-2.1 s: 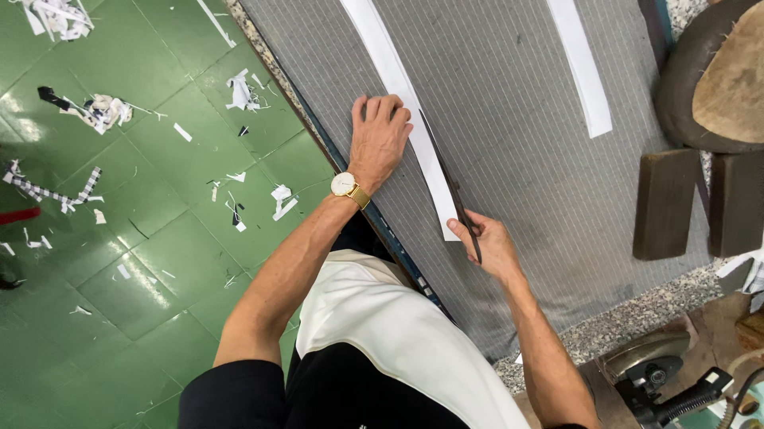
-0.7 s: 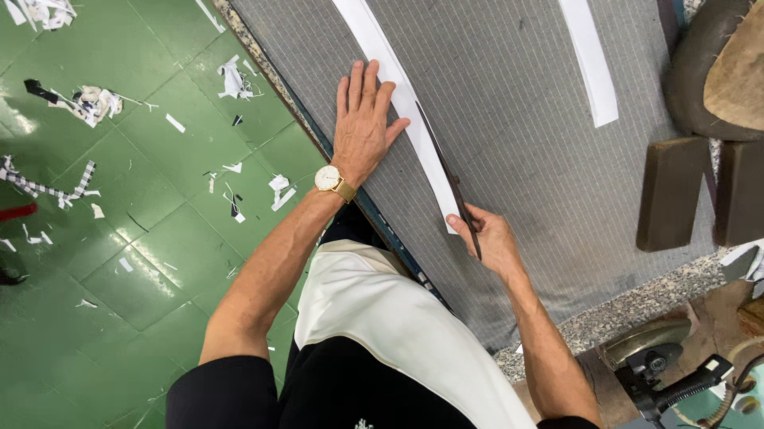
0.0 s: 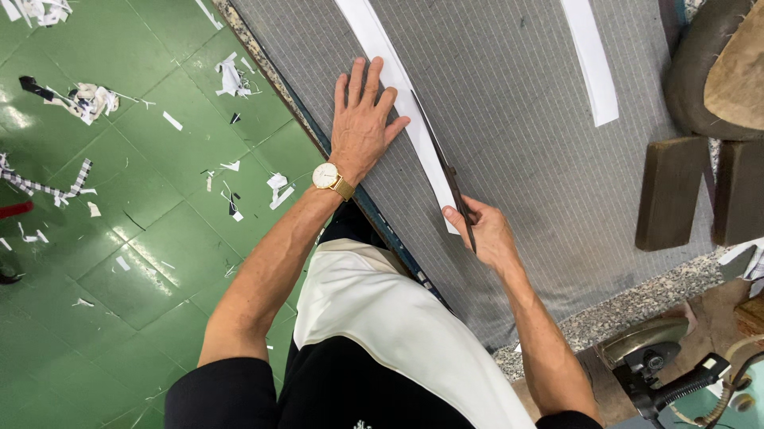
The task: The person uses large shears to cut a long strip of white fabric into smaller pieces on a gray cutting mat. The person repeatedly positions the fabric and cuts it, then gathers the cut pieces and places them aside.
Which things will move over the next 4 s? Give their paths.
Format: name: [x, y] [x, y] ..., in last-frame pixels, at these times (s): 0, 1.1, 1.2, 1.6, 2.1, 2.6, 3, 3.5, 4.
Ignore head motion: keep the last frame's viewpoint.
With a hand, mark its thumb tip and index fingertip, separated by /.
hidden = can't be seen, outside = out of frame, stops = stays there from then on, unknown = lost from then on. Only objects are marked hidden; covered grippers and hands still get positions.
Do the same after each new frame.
large dark shears: [449, 174] [446, 159] [444, 157] [444, 155] [434, 141] stops
left hand: [407, 117]/[390, 97] [407, 117]/[390, 96] [407, 117]/[390, 96] [407, 116]/[390, 96] [408, 117]/[387, 96] [408, 107]/[387, 93] [391, 84]/[382, 54] [392, 83]/[370, 35] [392, 83]/[367, 44]
right hand: [446, 210]/[446, 197] [442, 195]/[441, 186] [441, 193]/[440, 183] [441, 191]/[438, 180] [432, 177]/[433, 169] [432, 174]/[436, 175] [435, 175]/[438, 172] [435, 173]/[433, 167] [434, 172]/[435, 164]

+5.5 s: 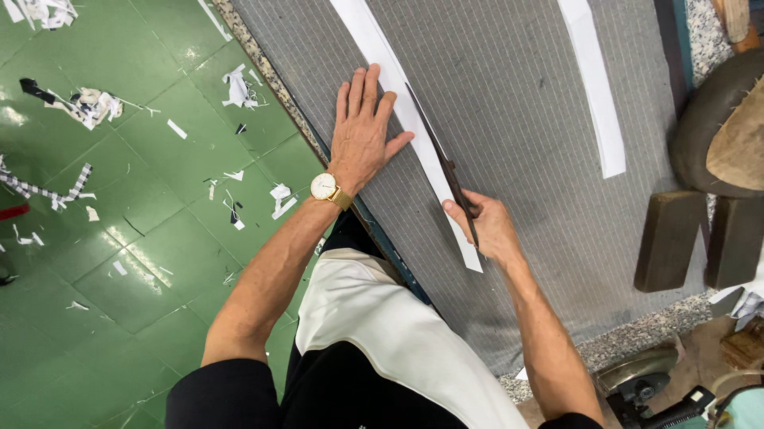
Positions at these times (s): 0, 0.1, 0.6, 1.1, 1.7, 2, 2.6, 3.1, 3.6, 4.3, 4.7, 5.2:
large dark shears: [448, 168] [446, 164] [438, 152] [442, 151] [443, 152] [442, 152] [430, 135] [433, 134] [424, 118] stops
white fabric strip: [409, 117] [411, 116] [410, 116] [408, 109] [404, 104] [403, 103] [403, 106] [404, 104] [403, 106] [401, 99] [398, 95] [396, 88]
left hand: [414, 132]/[392, 98] [415, 131]/[390, 99] [413, 133]/[390, 99] [388, 88]/[384, 72] [388, 90]/[378, 72] [389, 91]/[375, 61] [389, 91]/[374, 59] [389, 89]/[374, 60] [389, 90]/[369, 60] [372, 56]/[357, 32] [374, 60]/[355, 21] [375, 55]/[355, 21]
right hand: [446, 202]/[444, 197] [444, 199]/[444, 192] [436, 190]/[435, 181] [439, 189]/[440, 186] [439, 189]/[438, 185] [439, 189]/[438, 182] [426, 173]/[428, 167] [431, 169]/[431, 167] [421, 156]/[426, 151] stops

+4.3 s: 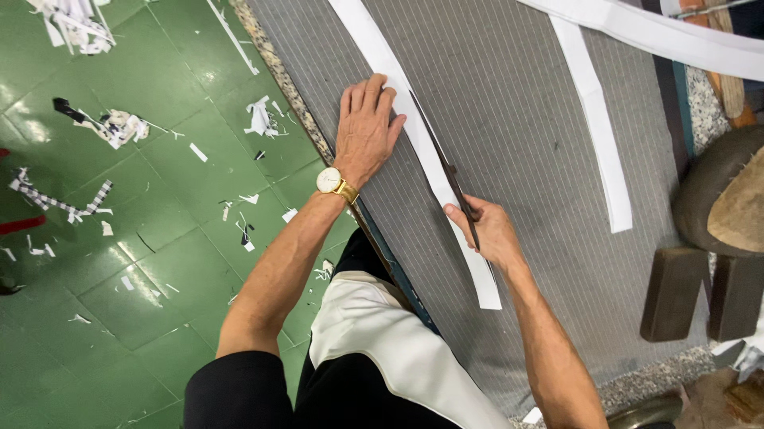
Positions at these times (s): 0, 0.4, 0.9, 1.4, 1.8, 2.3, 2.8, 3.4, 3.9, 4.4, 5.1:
large dark shears: [450, 172] [449, 171] [450, 170] [442, 157] [443, 156] [440, 149] [439, 150] [436, 144] [437, 143] [433, 134] [430, 128]
white fabric strip: [429, 155] [425, 149] [424, 144] stops
left hand: [405, 116]/[394, 97] [404, 117]/[391, 85] stops
right hand: [447, 207]/[446, 200] [447, 207]/[451, 197] [447, 205]/[449, 200] [439, 192]/[443, 185] [440, 190]/[438, 184] [436, 183]/[437, 181] [437, 184]/[436, 181] [433, 178]/[433, 175] [436, 177]/[436, 174] [431, 167]/[434, 165] [429, 162]/[428, 164]

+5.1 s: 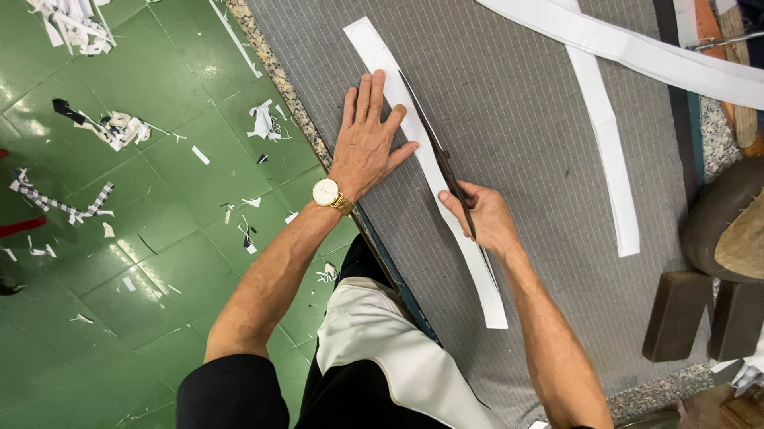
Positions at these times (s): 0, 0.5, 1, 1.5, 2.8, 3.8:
large dark shears: [442, 157] [434, 143] [438, 142] [436, 142] [430, 127] [521, 158]
white fabric strip: [431, 169] [433, 172] [434, 172] [433, 173] [433, 174] [441, 192]
left hand: [419, 141]/[398, 112] [418, 141]/[399, 113] [415, 132]/[396, 101] [401, 112]/[386, 91] stops
right hand: [441, 192]/[439, 191] [433, 178]/[433, 187] [436, 180]/[441, 178] [437, 178]/[439, 188] [430, 163]/[430, 167] [500, 202]/[509, 191]

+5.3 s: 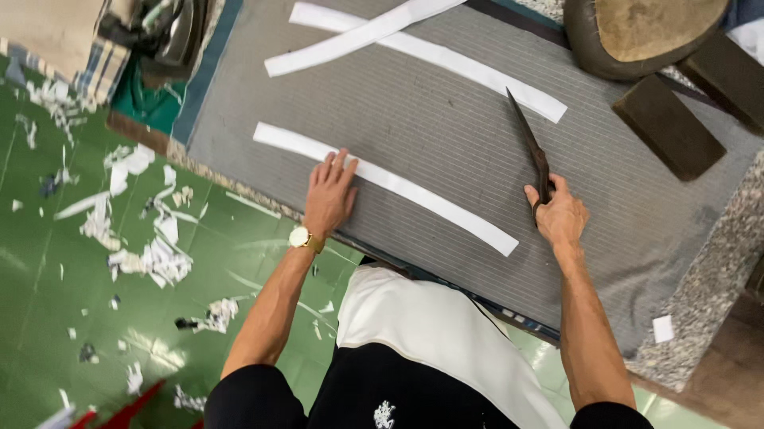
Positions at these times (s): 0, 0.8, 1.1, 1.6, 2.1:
large dark shears: [537, 157] [534, 193] stops
white fabric strip: [388, 180] [403, 54] outside [484, 22] [484, 22]
wider white fabric strip: [400, 18] [400, 18] [400, 18] outside outside
left hand: [353, 192]/[354, 166] [375, 74]/[373, 68] outside [424, 25]/[410, 6] outside
right hand: [528, 191]/[548, 182] [517, 221]/[543, 212] [519, 217]/[545, 208] stops

